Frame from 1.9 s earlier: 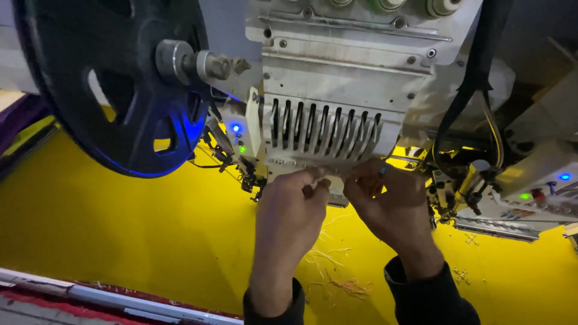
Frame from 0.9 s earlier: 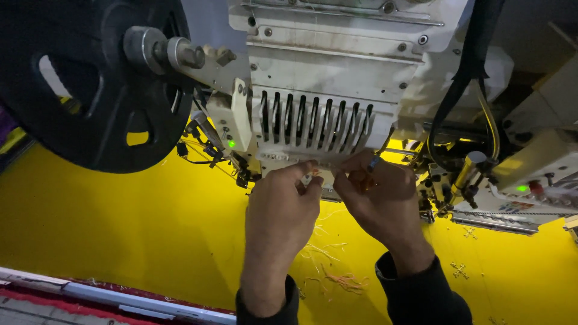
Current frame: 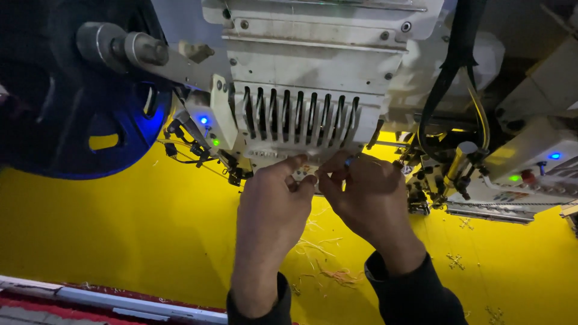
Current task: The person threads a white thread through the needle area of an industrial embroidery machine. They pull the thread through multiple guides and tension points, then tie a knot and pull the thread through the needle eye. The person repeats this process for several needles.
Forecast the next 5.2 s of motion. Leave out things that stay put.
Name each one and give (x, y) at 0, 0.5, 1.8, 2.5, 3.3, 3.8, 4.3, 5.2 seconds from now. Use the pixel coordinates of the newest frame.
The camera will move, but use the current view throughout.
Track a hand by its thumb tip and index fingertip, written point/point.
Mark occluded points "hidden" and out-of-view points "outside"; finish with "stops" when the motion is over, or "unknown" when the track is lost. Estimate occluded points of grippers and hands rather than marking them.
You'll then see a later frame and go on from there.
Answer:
white thread: (316, 168) (316, 168) (301, 191) (302, 188) (304, 185) (317, 195) (305, 205) (297, 177)
left hand: (310, 181)/(306, 160) (308, 159)/(309, 157) (287, 178)/(294, 201) (306, 184)/(297, 212) (302, 194)/(307, 208) (320, 205)/(327, 212) (308, 191)/(310, 217) (285, 192)/(281, 194)
right hand: (326, 171)/(328, 169) (326, 172)/(326, 164) (314, 193)/(312, 198) outside (307, 173)/(300, 177) (323, 182)/(316, 180) (314, 224)/(306, 223) (316, 159)/(314, 158)

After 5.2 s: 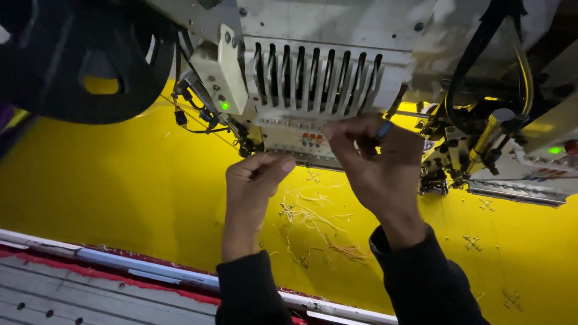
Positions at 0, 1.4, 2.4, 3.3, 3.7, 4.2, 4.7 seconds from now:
white thread: (309, 149) (339, 113) (326, 100) (310, 89) (307, 94) (312, 153) (303, 165)
left hand: (295, 165)/(292, 166) (139, 206)/(165, 215) (320, 102)/(318, 72) (319, 97)/(317, 75) (326, 91)/(320, 94) (314, 172)/(307, 186) (309, 151)/(294, 183)
right hand: (329, 130)/(328, 128) (342, 111)/(335, 110) (341, 109)/(331, 106) (332, 110)/(327, 104) (329, 112)/(325, 103) (325, 130)/(314, 123) (300, 196)/(313, 202)

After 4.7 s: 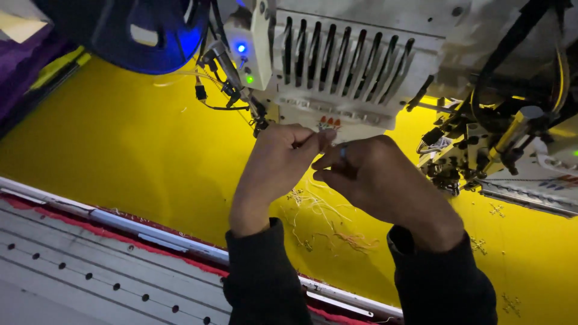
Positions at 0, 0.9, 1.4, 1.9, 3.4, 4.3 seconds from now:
white thread: (323, 147) (337, 130) (348, 117) (345, 115) (330, 163) (316, 136)
left hand: (332, 134)/(312, 164) (330, 136)/(332, 130) (340, 123)/(347, 124) (336, 113)/(334, 128) (338, 158)/(329, 167) (298, 120)/(310, 150)
right hand: (317, 177)/(330, 185) (345, 130)/(349, 122) (355, 110)/(359, 108) (355, 109)/(355, 113) (337, 180)/(334, 163) (337, 143)/(338, 130)

